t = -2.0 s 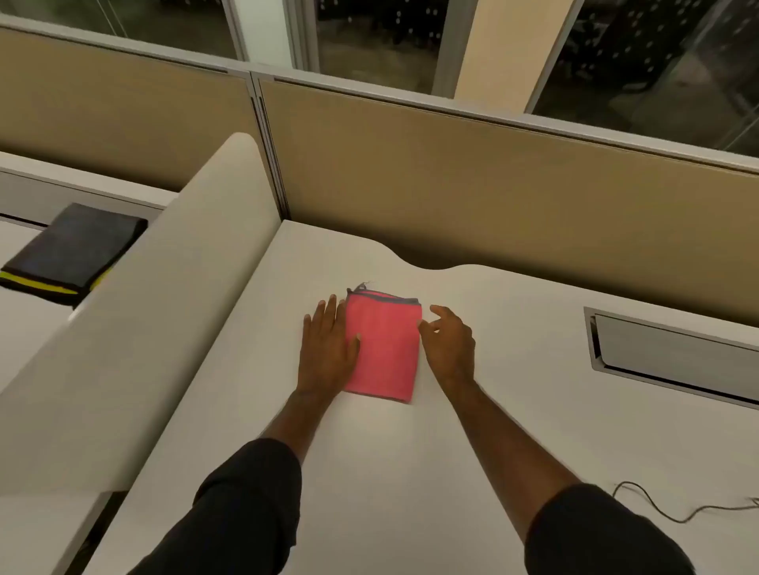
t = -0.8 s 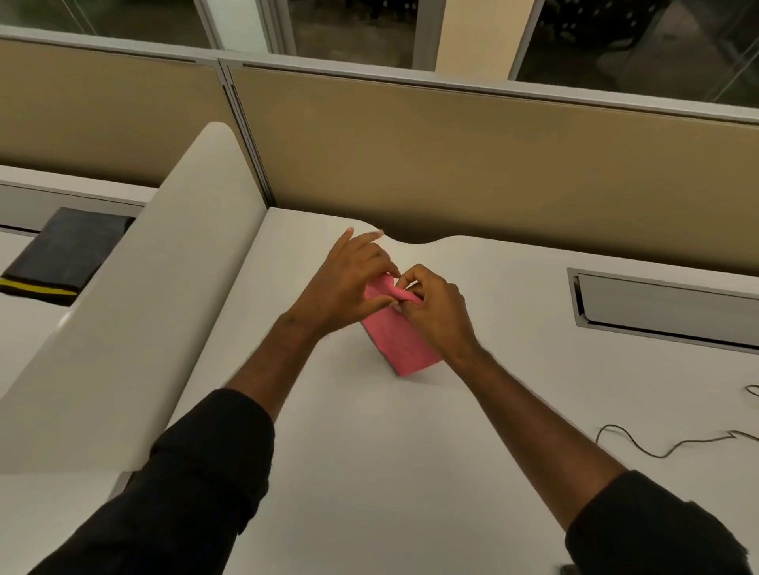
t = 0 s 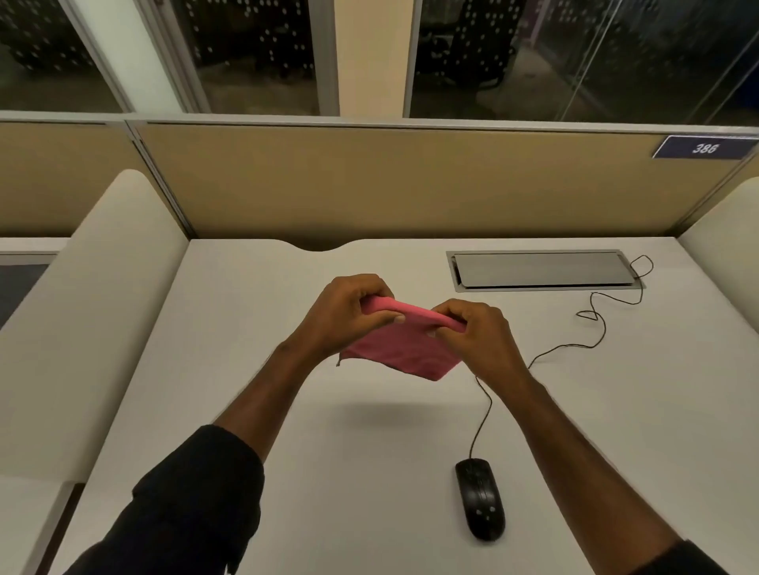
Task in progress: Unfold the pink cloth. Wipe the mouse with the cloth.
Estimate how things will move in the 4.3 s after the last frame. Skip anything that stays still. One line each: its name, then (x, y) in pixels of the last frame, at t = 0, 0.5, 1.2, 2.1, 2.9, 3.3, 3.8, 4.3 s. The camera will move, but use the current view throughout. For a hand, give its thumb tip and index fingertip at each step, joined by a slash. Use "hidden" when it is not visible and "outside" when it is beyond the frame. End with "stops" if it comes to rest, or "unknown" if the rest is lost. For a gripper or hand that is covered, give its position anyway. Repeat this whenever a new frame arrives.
pink cloth with grey trim: (401, 339) (489, 354) (553, 380) (508, 435) (582, 455) (605, 494) (627, 508) (605, 532)
left hand: (403, 315)/(390, 306) (486, 379)/(462, 375) (526, 336)/(508, 308) (471, 384)/(473, 382) (586, 504)/(565, 425) (575, 475)/(563, 435) (602, 492)/(588, 492) (544, 502)/(547, 497)
right hand: (432, 328)/(426, 322) (511, 334)/(499, 321) (560, 350)/(561, 338) (561, 462)/(547, 436) (564, 474)/(569, 430) (620, 473)/(611, 455) (641, 498)/(633, 475) (598, 523)/(609, 514)

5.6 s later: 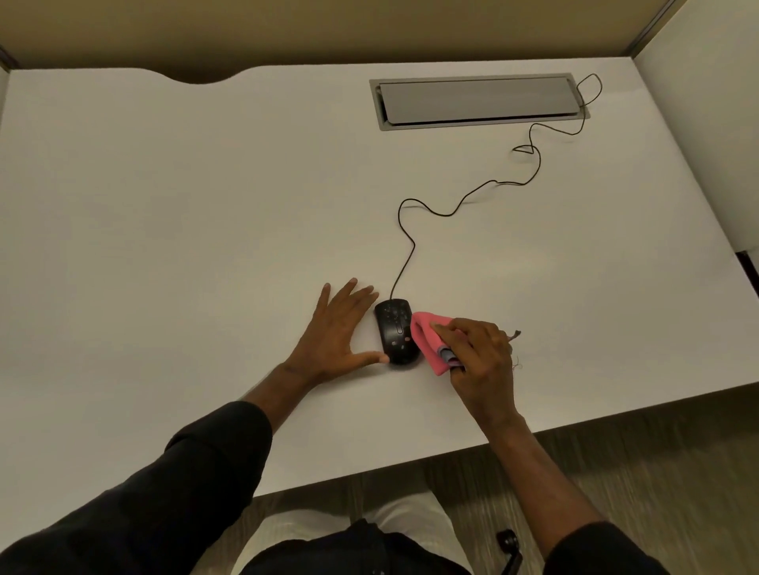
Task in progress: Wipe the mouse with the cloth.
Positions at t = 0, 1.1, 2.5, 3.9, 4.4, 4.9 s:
pink cloth with grey trim: (434, 339) (457, 348) (447, 342) (433, 347) (430, 356) (434, 348)
left hand: (387, 354)/(373, 292) (398, 365)/(377, 298) stops
right hand: (448, 346)/(449, 323) (448, 375)/(438, 341) (438, 374)/(419, 348) (435, 384)/(411, 357) (427, 387)/(405, 357) (411, 382)/(424, 339)

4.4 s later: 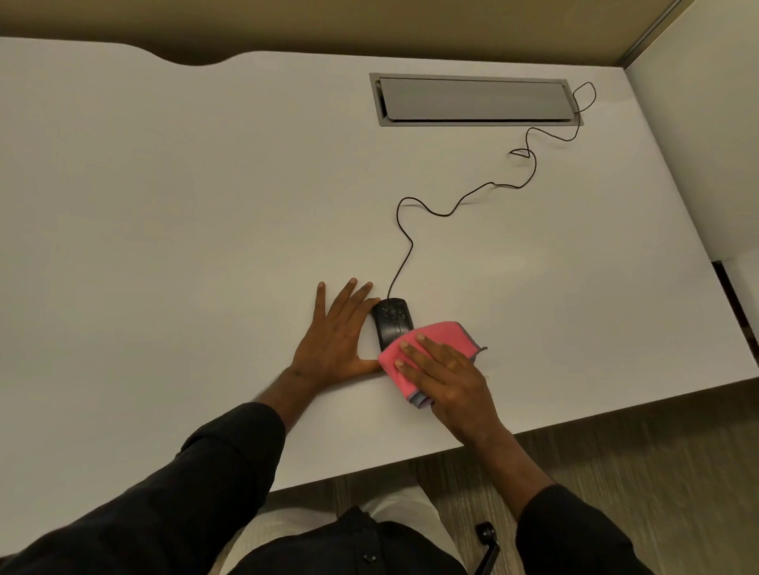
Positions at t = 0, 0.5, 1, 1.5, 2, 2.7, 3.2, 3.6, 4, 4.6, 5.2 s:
pink cloth with grey trim: (428, 356) (432, 348) (432, 351) (425, 346) (428, 350) (427, 345) (431, 350) (453, 359) (459, 361) (424, 304) (428, 309)
left hand: (395, 361)/(374, 298) (397, 365)/(376, 297) (396, 366)/(375, 297) (397, 364)/(375, 297) (396, 363)/(374, 299) (397, 365)/(375, 298) (396, 360)/(375, 298) (396, 365)/(374, 298) (394, 364)/(374, 299) (415, 387)/(404, 339) (417, 388)/(402, 345)
right hand: (424, 387)/(404, 357) (408, 382)/(422, 339) (390, 365)/(414, 331) (410, 360)/(418, 336) (411, 373)/(407, 344) (410, 368)/(404, 341) (416, 391)/(397, 362) (435, 390)/(423, 362) (437, 388)/(428, 364) (431, 307)/(418, 288) (423, 342)/(407, 301)

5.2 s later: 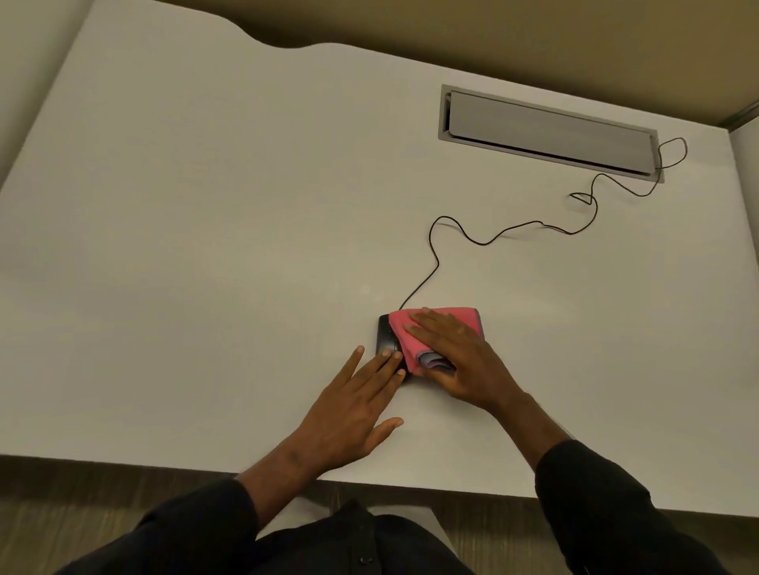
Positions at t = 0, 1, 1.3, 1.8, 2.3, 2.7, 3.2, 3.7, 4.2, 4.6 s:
pink cloth with grey trim: (433, 336) (422, 318) (421, 317) (424, 316) (423, 308) (421, 302) (423, 302) (425, 293) (440, 321) (455, 323)
right hand: (419, 369)/(413, 322) (414, 349)/(398, 317) (407, 334)/(396, 319) (398, 335)/(387, 305) (402, 334)/(385, 316) (396, 341)/(378, 322) (400, 338)/(382, 323) (400, 334)/(381, 314) (419, 350)/(400, 330) (434, 347)/(420, 326)

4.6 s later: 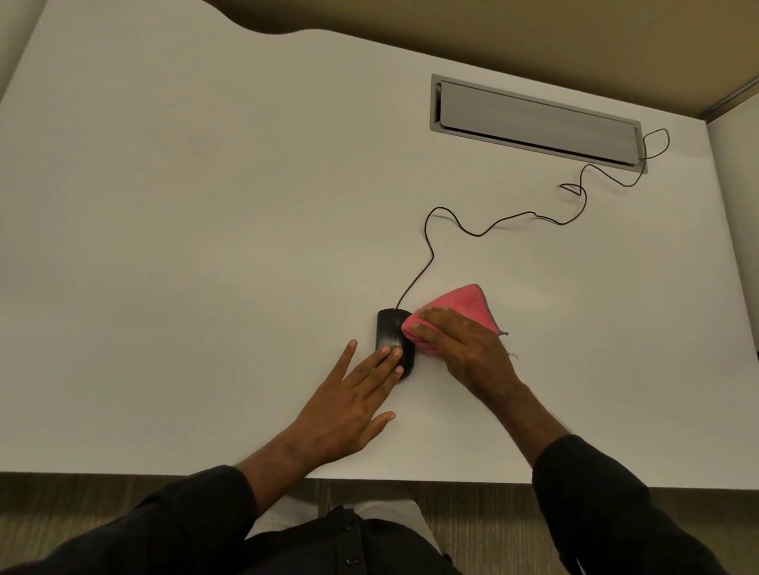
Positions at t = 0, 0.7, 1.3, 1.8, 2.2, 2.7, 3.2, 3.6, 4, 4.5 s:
pink cloth with grey trim: (454, 317) (450, 311) (454, 309) (451, 342) (451, 322) (439, 339) (441, 344) (445, 348) (446, 334) (447, 342)
right hand: (434, 341)/(420, 320) (434, 315)/(434, 292) (433, 333)/(419, 306) (423, 357)/(413, 327) (421, 331)/(415, 303) (412, 343)/(408, 307) (411, 349)/(412, 310) (408, 353)/(415, 317) (408, 328)/(413, 294) (416, 357)/(422, 314)

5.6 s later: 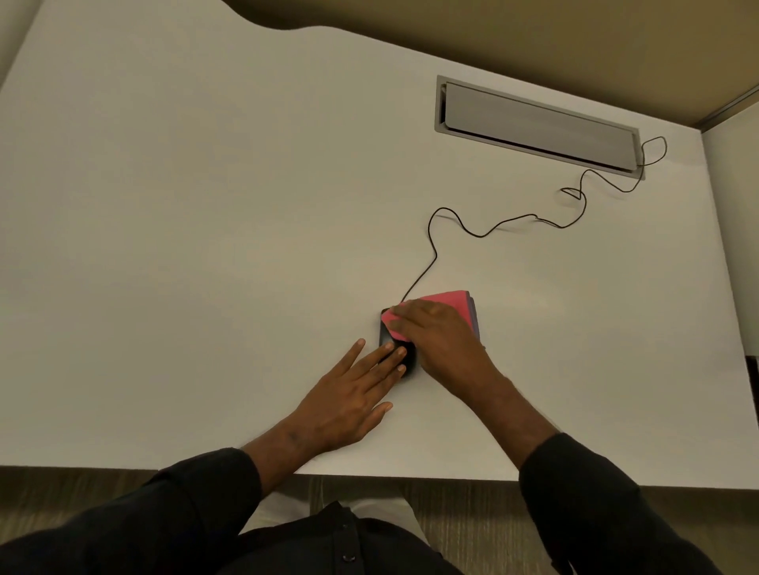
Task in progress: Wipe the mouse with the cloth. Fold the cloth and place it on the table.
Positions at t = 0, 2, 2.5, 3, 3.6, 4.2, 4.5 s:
pink cloth with grey trim: (435, 318) (436, 378) (451, 376) (471, 372) (426, 318) (326, 269) (270, 226)
left hand: (390, 399)/(398, 361) (394, 399)/(399, 360) (403, 386)/(411, 344) (448, 351)/(442, 312) (390, 269)/(393, 289) (279, 228)/(277, 249) (211, 171)/(233, 212)
right hand: (414, 352)/(397, 319) (419, 387)/(417, 350) (470, 347)/(456, 316) (483, 348)/(479, 311) (539, 291)/(464, 292) (367, 250)/(368, 232) (317, 199)/(316, 180)

